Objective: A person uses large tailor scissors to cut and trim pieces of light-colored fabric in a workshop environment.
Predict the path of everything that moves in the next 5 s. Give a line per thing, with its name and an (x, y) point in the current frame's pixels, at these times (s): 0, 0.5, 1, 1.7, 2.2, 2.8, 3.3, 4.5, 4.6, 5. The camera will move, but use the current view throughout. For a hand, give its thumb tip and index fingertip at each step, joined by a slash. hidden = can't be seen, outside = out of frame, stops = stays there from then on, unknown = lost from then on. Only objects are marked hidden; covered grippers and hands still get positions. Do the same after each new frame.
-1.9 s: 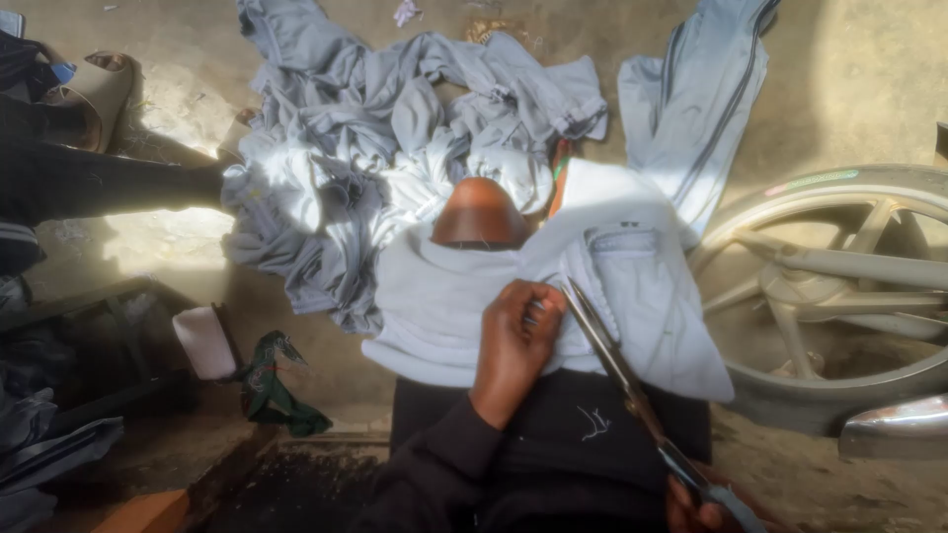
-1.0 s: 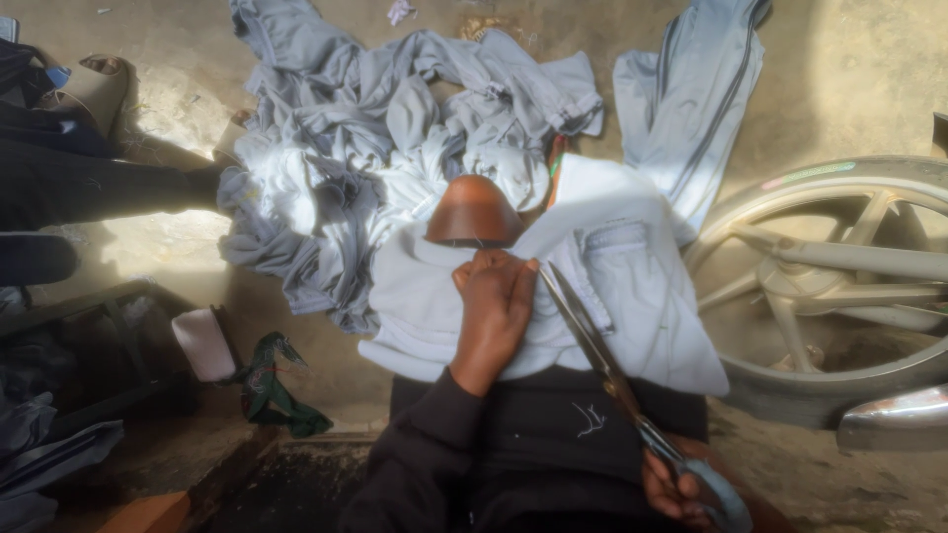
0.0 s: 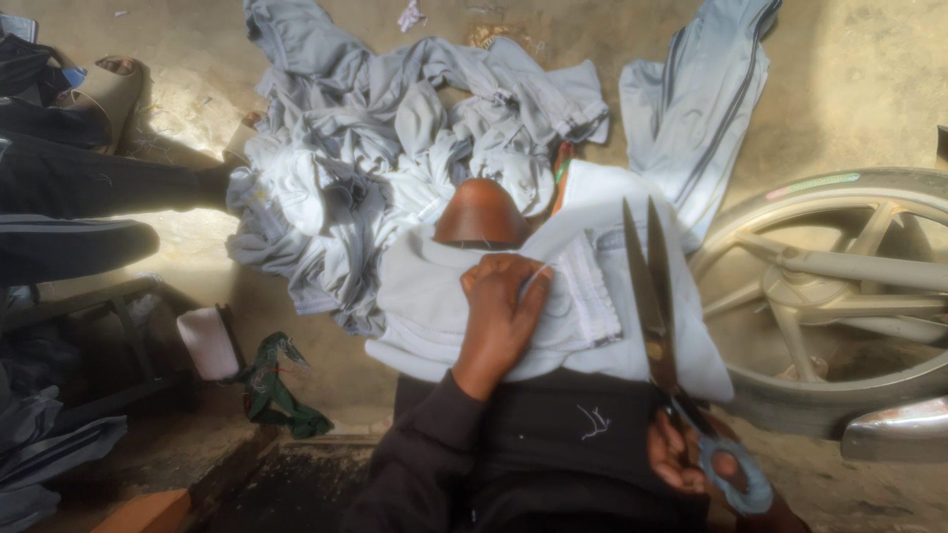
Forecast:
large tailor scissors: (661, 355) (656, 348) (689, 272) (756, 282) (663, 238) (644, 223) (644, 214) (617, 396) (615, 394) (612, 390)
light blue-grey trousers: (585, 293) (585, 289) (590, 293) (585, 309) (560, 339) (570, 327) (568, 317) (610, 308) stops
left hand: (545, 274)/(549, 281) (565, 268)/(560, 259) (589, 307)/(570, 273) (478, 364)/(466, 358) (561, 465)/(555, 458) (552, 286)/(541, 265) (533, 251)/(546, 248) (521, 251)/(528, 256) stops
right hand: (727, 467)/(674, 449) (711, 458)/(673, 446) (634, 369)/(653, 354) (688, 388)/(723, 379) (619, 357)/(649, 346) (589, 305)/(610, 301) (592, 306)/(611, 298) (689, 481)/(661, 484) (687, 479)/(663, 485) (679, 463)/(661, 485)

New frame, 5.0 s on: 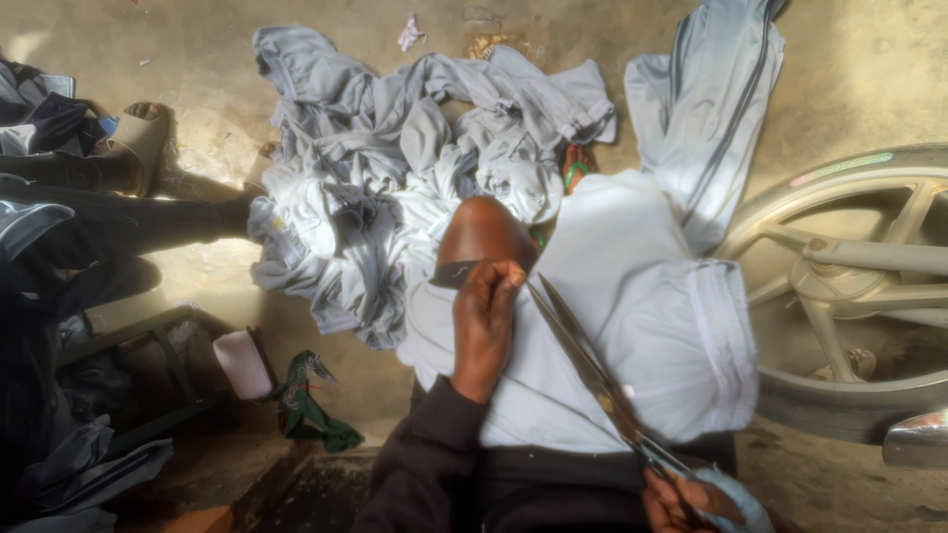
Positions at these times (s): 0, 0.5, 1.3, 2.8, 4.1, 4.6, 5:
large tailor scissors: (616, 409) (573, 372) (545, 238) (732, 292) (708, 478) (731, 503) (679, 389)
light blue-grey trousers: (607, 329) (603, 324) (634, 310) (650, 303) (663, 318) (656, 316) (629, 328)
left hand: (514, 274)/(521, 279) (509, 278)/(519, 280) (541, 328)/(537, 305) (607, 354)/(597, 346) (605, 402)/(589, 418) (586, 338)/(602, 325) (590, 340)/(596, 334)
right hand: (686, 484)/(672, 506) (632, 431)/(617, 462) (551, 329)/(573, 302) (688, 395)/(714, 393) outside outside (719, 529)/(697, 491)

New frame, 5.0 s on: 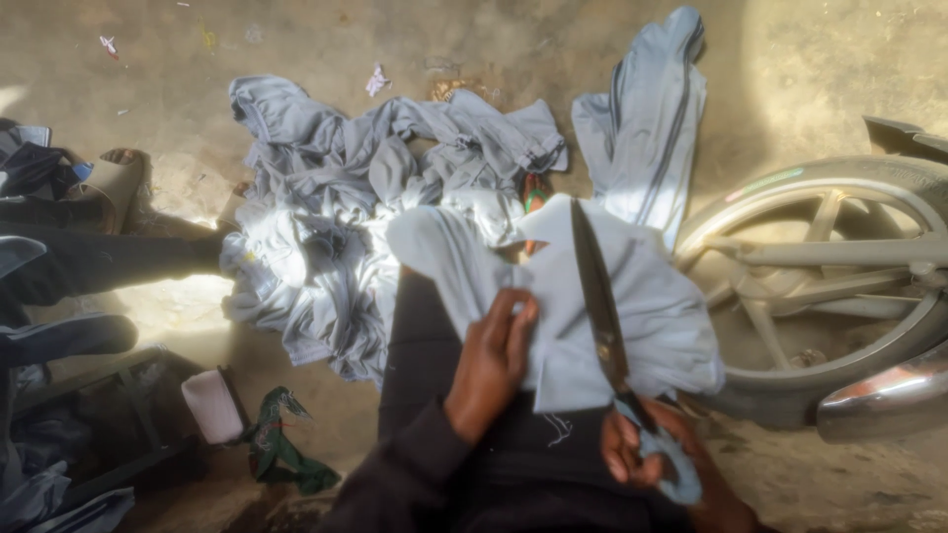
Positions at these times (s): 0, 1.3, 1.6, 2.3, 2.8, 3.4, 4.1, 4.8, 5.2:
large tailor scissors: (612, 355) hidden hidden (593, 438) (581, 409) (513, 236) (578, 271) (455, 280) (548, 268)
light blue-grey trousers: (563, 303) (566, 288) (563, 286) (575, 289) (580, 296) (582, 316) (537, 345) (540, 331) (571, 332)
left hand: (530, 315)/(536, 312) (500, 334)/(509, 336) (497, 332)/(505, 337) (518, 357)/(526, 361) (520, 371)/(529, 377) (546, 461)/(545, 455) (452, 392)/(421, 351) (412, 291)/(404, 292) (374, 395)/(387, 397)

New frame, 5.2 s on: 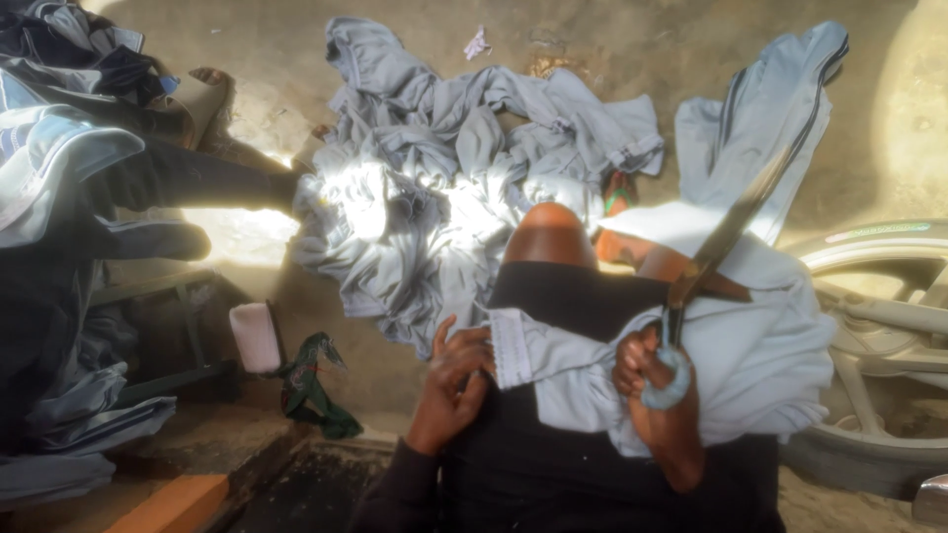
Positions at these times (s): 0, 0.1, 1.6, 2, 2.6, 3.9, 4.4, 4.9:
large tailor scissors: (689, 281) (684, 278) hidden hidden (599, 415) (620, 392) (618, 400) (612, 431)
light blue-grey trousers: (711, 355) (713, 360) (686, 353) (685, 354) (683, 351) (684, 349) (686, 349) (679, 352)
left hand: (477, 372)/(491, 377) (481, 370)/(488, 377) (513, 310)/(512, 311) (515, 312)/(514, 315) (512, 316)/(512, 324) (513, 312)/(516, 308) (510, 312)/(514, 310) (496, 313)/(501, 313)

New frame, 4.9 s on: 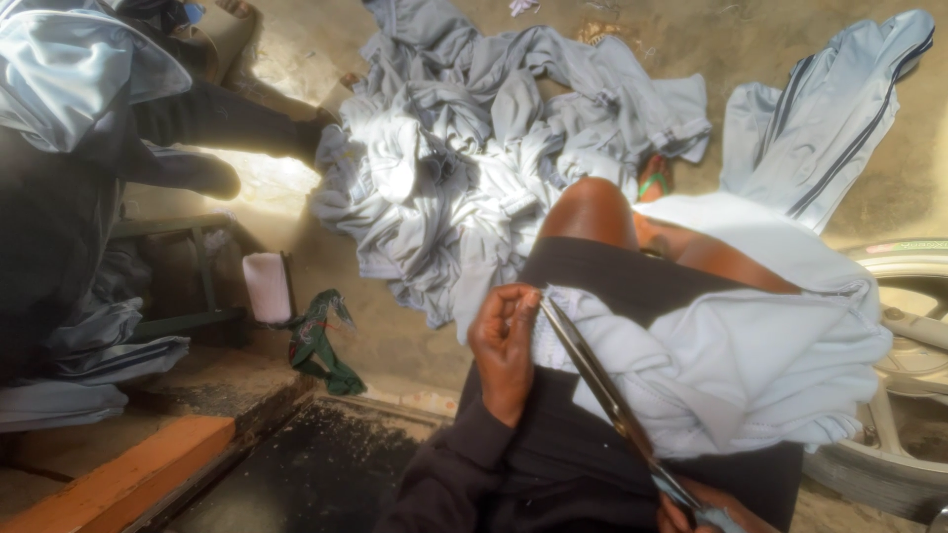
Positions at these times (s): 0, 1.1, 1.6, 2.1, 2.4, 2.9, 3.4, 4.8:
large tailor scissors: (630, 426) (662, 387) (659, 408) (640, 430) (627, 434) (601, 407) (593, 395) (648, 419)
left hand: (531, 296)/(535, 297) (540, 301)/(540, 278) (549, 307)/(549, 299) (538, 297)/(540, 301) (535, 296)/(537, 301) (534, 292)/(539, 299) (527, 292)/(535, 297) (572, 320)/(551, 349)
right hand: (700, 530)/(676, 521) (703, 493)/(681, 484) (708, 529)/(694, 514) outside/(686, 530) outside/(679, 532) (651, 508)/(639, 513) (613, 473)/(623, 481) outside/(686, 525)

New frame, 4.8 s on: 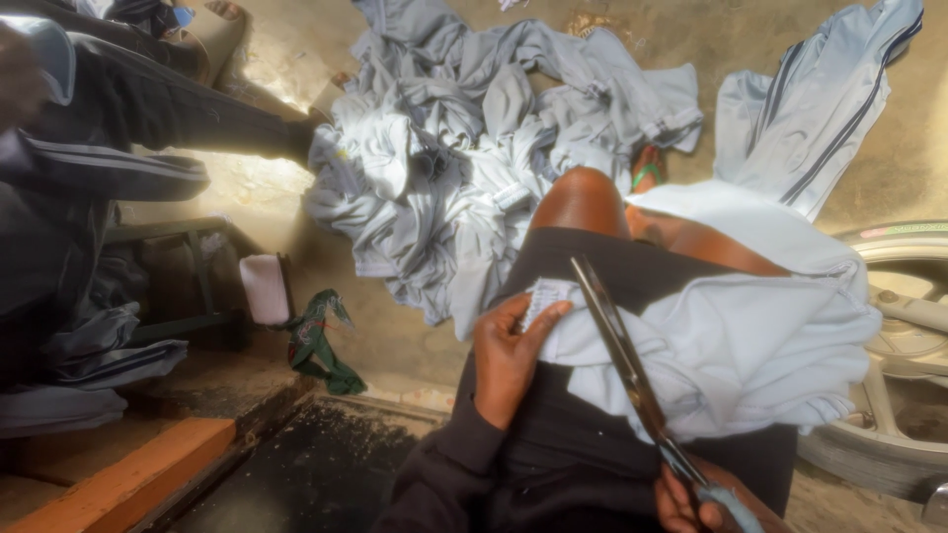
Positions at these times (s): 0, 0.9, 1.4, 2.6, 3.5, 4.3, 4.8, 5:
large tailor scissors: (644, 403) (644, 422) (703, 403) (666, 385) (671, 383) (686, 397) (686, 406) (674, 404)
light blue-grey trousers: (723, 343) (724, 345) (734, 341) (749, 344) stops
left hand: (566, 305)/(546, 335) (526, 309)/(539, 306) (569, 315)/(548, 308) (577, 332)/(584, 322) (580, 335)/(583, 330) (543, 333)/(559, 326) (572, 351)/(571, 328) (574, 351)/(563, 333)
right hand: (706, 515)/(685, 507) (682, 466)/(694, 520) (694, 522)/(709, 443) (652, 467)/(709, 453) (656, 505)/(689, 420) (675, 511)/(705, 424) (689, 518)/(716, 444) (685, 519)/(730, 468)

